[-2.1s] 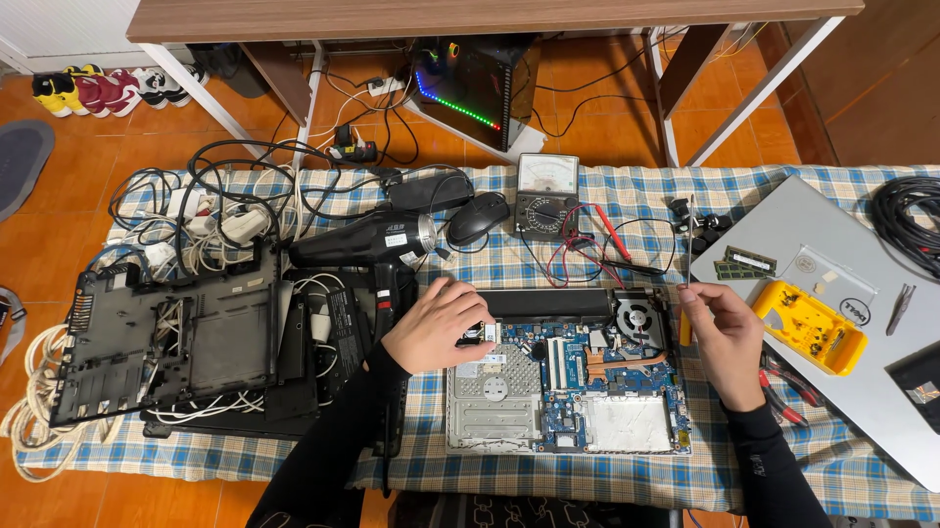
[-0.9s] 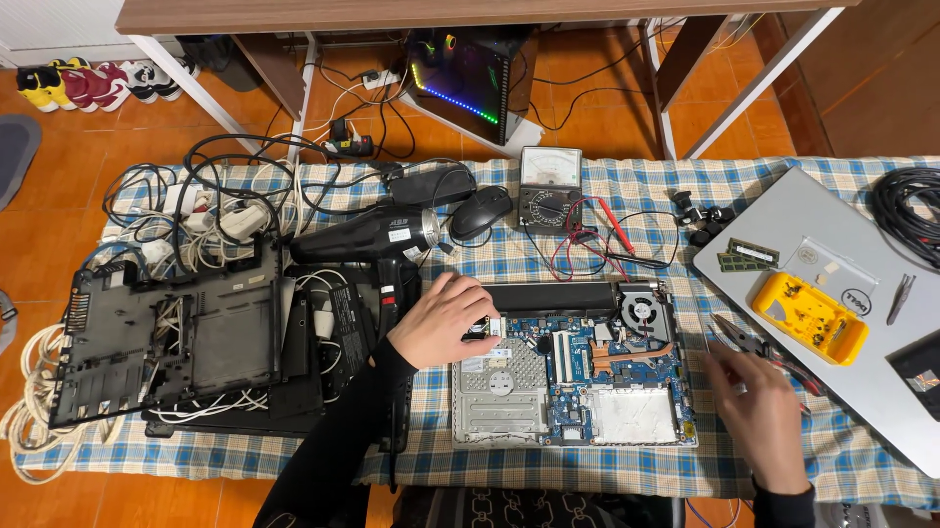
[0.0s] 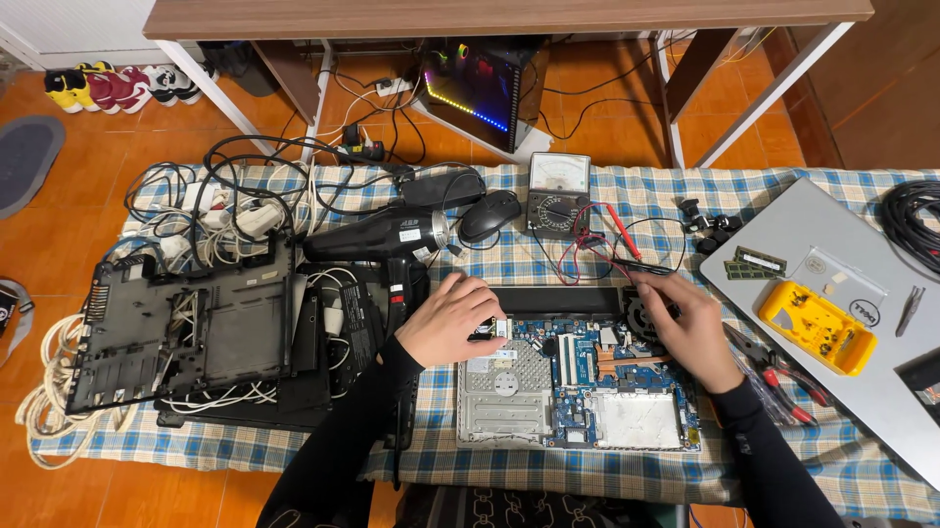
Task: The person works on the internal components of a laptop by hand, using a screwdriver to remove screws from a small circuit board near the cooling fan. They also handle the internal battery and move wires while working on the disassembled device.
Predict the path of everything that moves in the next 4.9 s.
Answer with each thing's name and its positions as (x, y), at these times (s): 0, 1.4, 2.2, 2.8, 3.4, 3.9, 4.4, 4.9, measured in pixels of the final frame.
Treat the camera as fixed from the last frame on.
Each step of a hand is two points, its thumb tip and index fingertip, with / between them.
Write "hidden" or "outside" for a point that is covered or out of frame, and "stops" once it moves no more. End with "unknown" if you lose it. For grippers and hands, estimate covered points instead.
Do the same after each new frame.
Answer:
small wireless circuit card with antenna wires: (498, 329) (497, 325) (498, 325) (499, 324) (497, 323) (498, 327) (503, 314) (495, 271)
left hand: (503, 341)/(493, 317) (500, 338)/(489, 314) (501, 338)/(491, 314) (502, 338)/(492, 314) (500, 339)/(493, 313) (501, 341)/(489, 317) (504, 333)/(503, 305) (491, 280)/(498, 259)

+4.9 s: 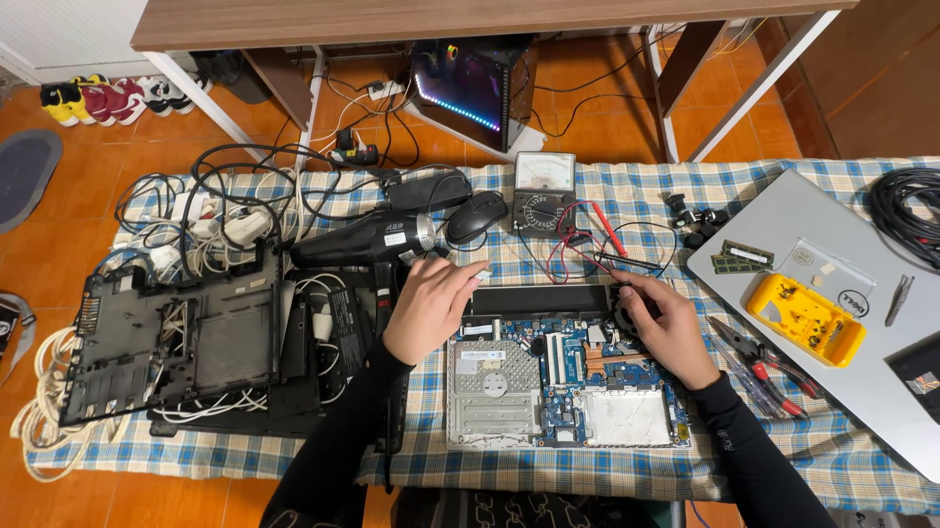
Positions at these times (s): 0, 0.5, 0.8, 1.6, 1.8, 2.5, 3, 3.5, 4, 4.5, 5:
small wireless circuit card with antenna wires: (482, 276) (476, 274) (479, 277) (482, 288) (487, 295) (485, 301) (494, 292) (529, 277) (525, 310) (519, 315) (524, 302)
left hand: (478, 284)/(485, 264) (474, 282)/(479, 251) (475, 287)/(479, 255) (475, 297)/(491, 268) (476, 302)/(494, 273) (481, 308)/(487, 298) (489, 307)/(495, 265) (523, 287)/(533, 263) (515, 307)/(520, 284) (493, 323)/(491, 318) (495, 319)/(493, 314)

